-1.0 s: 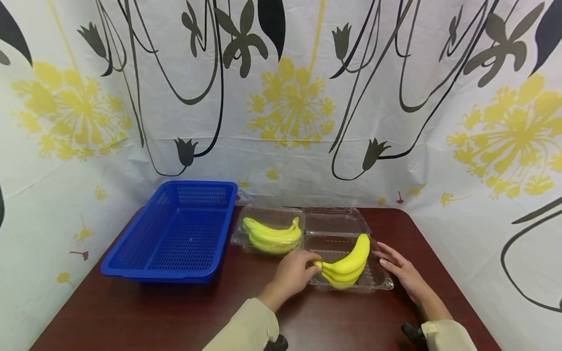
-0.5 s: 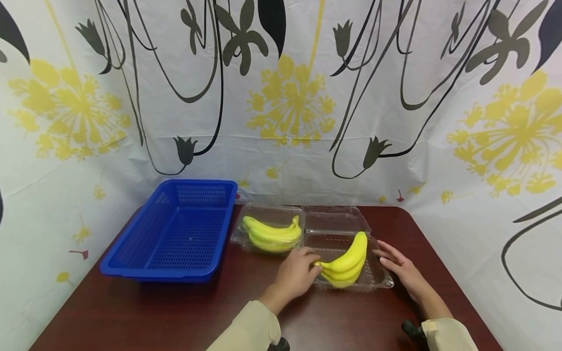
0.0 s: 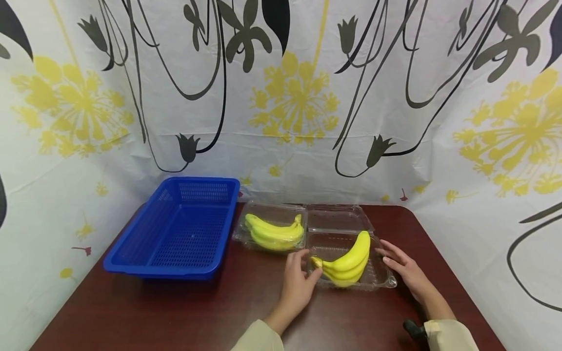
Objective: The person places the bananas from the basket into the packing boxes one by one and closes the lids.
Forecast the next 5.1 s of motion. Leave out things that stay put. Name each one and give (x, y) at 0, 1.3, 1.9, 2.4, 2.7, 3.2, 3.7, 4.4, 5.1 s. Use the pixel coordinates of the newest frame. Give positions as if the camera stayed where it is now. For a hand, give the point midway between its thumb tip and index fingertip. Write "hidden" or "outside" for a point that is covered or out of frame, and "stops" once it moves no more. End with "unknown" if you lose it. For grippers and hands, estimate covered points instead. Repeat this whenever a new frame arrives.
yellow banana bunch: (347, 265) (347, 265) (347, 265) (347, 265) (347, 265) (347, 265) (347, 265) (351, 259) (347, 252)
right hand: (388, 249) (393, 215) (404, 215) (410, 216) (412, 219) (405, 225) (394, 235) (390, 239) (387, 231)

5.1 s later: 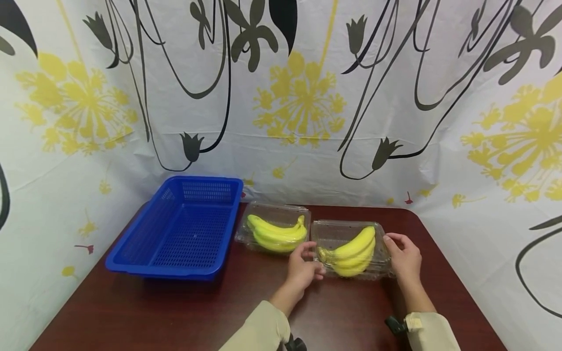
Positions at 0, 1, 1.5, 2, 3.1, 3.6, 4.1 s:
right hand: (392, 235) (395, 244) (397, 247) (396, 248) (392, 256) (391, 251) (390, 251)

